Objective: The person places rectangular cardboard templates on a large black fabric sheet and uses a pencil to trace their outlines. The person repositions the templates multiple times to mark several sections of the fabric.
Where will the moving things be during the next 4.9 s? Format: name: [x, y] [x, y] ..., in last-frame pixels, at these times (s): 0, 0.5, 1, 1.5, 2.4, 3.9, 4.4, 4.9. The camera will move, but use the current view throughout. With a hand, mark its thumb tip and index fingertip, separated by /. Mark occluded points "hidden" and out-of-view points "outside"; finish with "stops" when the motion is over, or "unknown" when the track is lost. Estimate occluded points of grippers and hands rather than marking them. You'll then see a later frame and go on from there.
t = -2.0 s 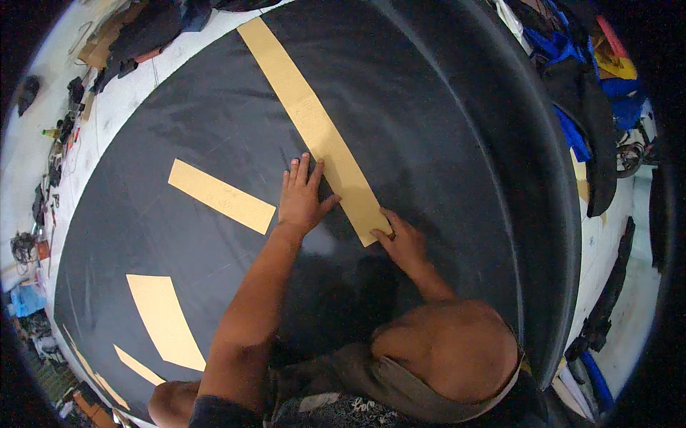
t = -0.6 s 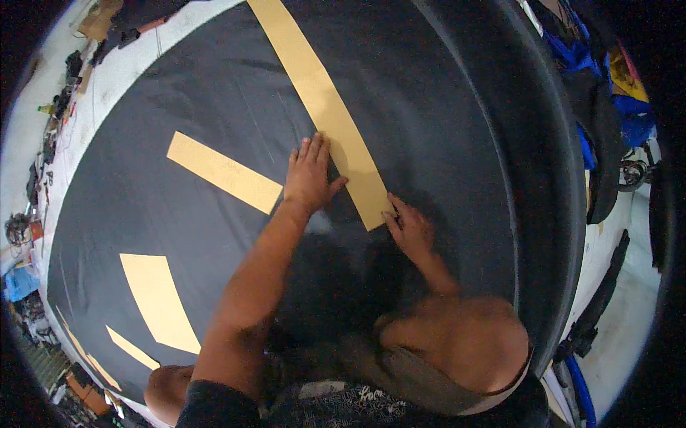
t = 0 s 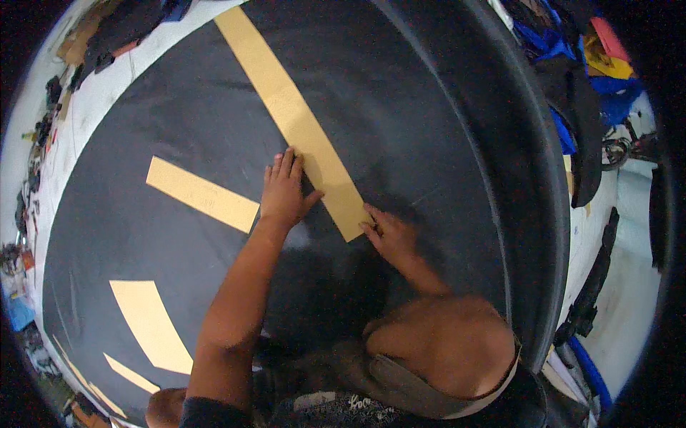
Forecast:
long tan cardboard strip template: [296, 120] [296, 120] [293, 112] [292, 118] [182, 235] [134, 257] stops
short tan rectangular cardboard template: [202, 195] [202, 195] [202, 195] [202, 195] [202, 195] [288, 127] [284, 137] [286, 138]
left hand: [319, 191]/[298, 154] [313, 188]/[294, 154] [161, 234]/[157, 209] [162, 311]/[152, 297] [210, 276]/[208, 266] [169, 287]/[162, 271] [174, 285]/[167, 269] [175, 290]/[168, 274]
right hand: [364, 225]/[368, 205] [353, 232]/[371, 216] [358, 229]/[378, 210] [354, 216]/[367, 204] [301, 311]/[293, 297] [329, 178]/[323, 160] [326, 190]/[320, 171] [395, 157]/[403, 159]

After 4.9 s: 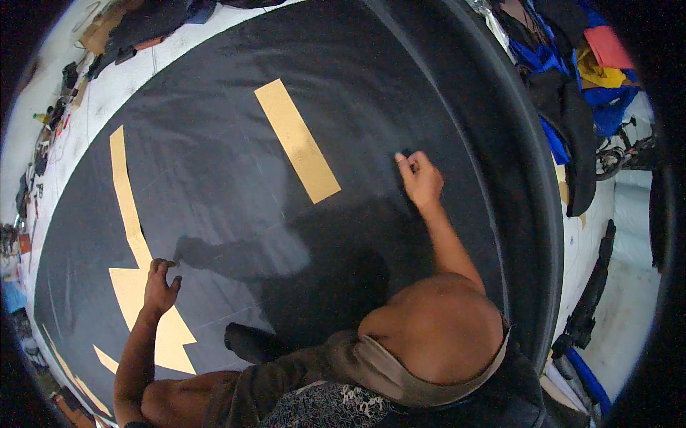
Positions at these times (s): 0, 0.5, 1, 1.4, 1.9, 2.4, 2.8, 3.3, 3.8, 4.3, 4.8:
short tan rectangular cardboard template: [297, 140] [326, 141] [364, 166] [368, 168] [382, 189] [386, 192] [364, 164] stops
small thin pencil: hidden hidden hidden hidden hidden [420, 199] [390, 172] [392, 172] [380, 193] stops
left hand: [176, 281]/[171, 265] [167, 250]/[165, 232] [345, 219]/[350, 187] [363, 224]/[352, 188] [379, 252]/[371, 217] [317, 232]/[321, 216] [298, 203]/[296, 189] [305, 199]/[300, 183] stops
right hand: [396, 160]/[404, 163] [364, 193]/[368, 181] [427, 189]/[416, 183] [405, 204]/[411, 187] [428, 193]/[425, 178] [413, 196]/[419, 181] [381, 168]/[391, 154] [383, 169]/[394, 155] [374, 189]/[379, 177] [376, 183]/[380, 166] [376, 183]/[379, 167]

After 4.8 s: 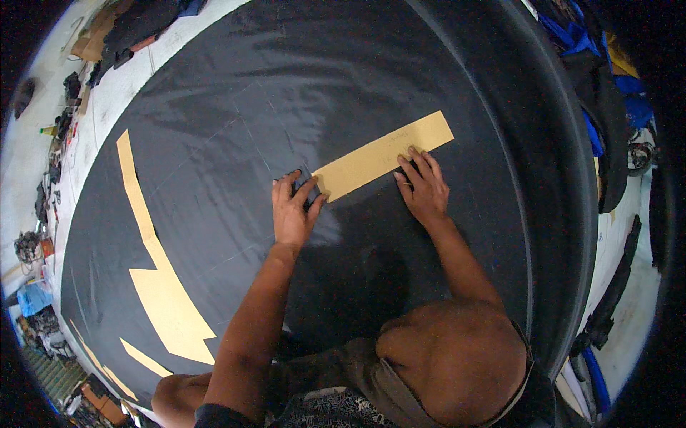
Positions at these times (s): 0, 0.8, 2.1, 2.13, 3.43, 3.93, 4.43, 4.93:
small thin pencil: [407, 183] [409, 183] [311, 15] [326, 19] hidden hidden hidden hidden
left hand: [322, 198]/[315, 179] [325, 198]/[316, 180] [141, 207]/[136, 202] [140, 212]/[135, 207] [140, 220]/[136, 218] stops
right hand: [399, 176]/[402, 158] [403, 176]/[405, 158] [303, 29]/[321, 13] [314, 35]/[329, 19] [397, 38]/[403, 18] [401, 34]/[407, 20] [399, 38]/[406, 19] [394, 37]/[404, 22]

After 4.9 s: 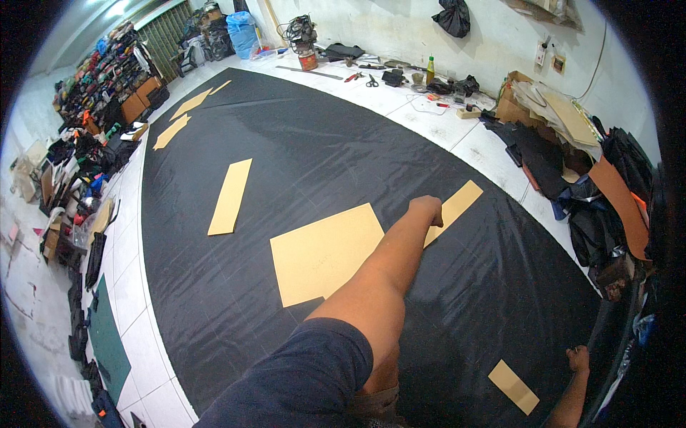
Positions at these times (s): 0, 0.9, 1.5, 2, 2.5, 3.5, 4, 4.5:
left hand: [436, 229]/[431, 220] [435, 229]/[430, 221] [441, 228]/[431, 220] [438, 226]/[437, 213] [420, 223]/[417, 207] [426, 225]/[417, 213] [429, 226]/[423, 216] [432, 229]/[426, 221]

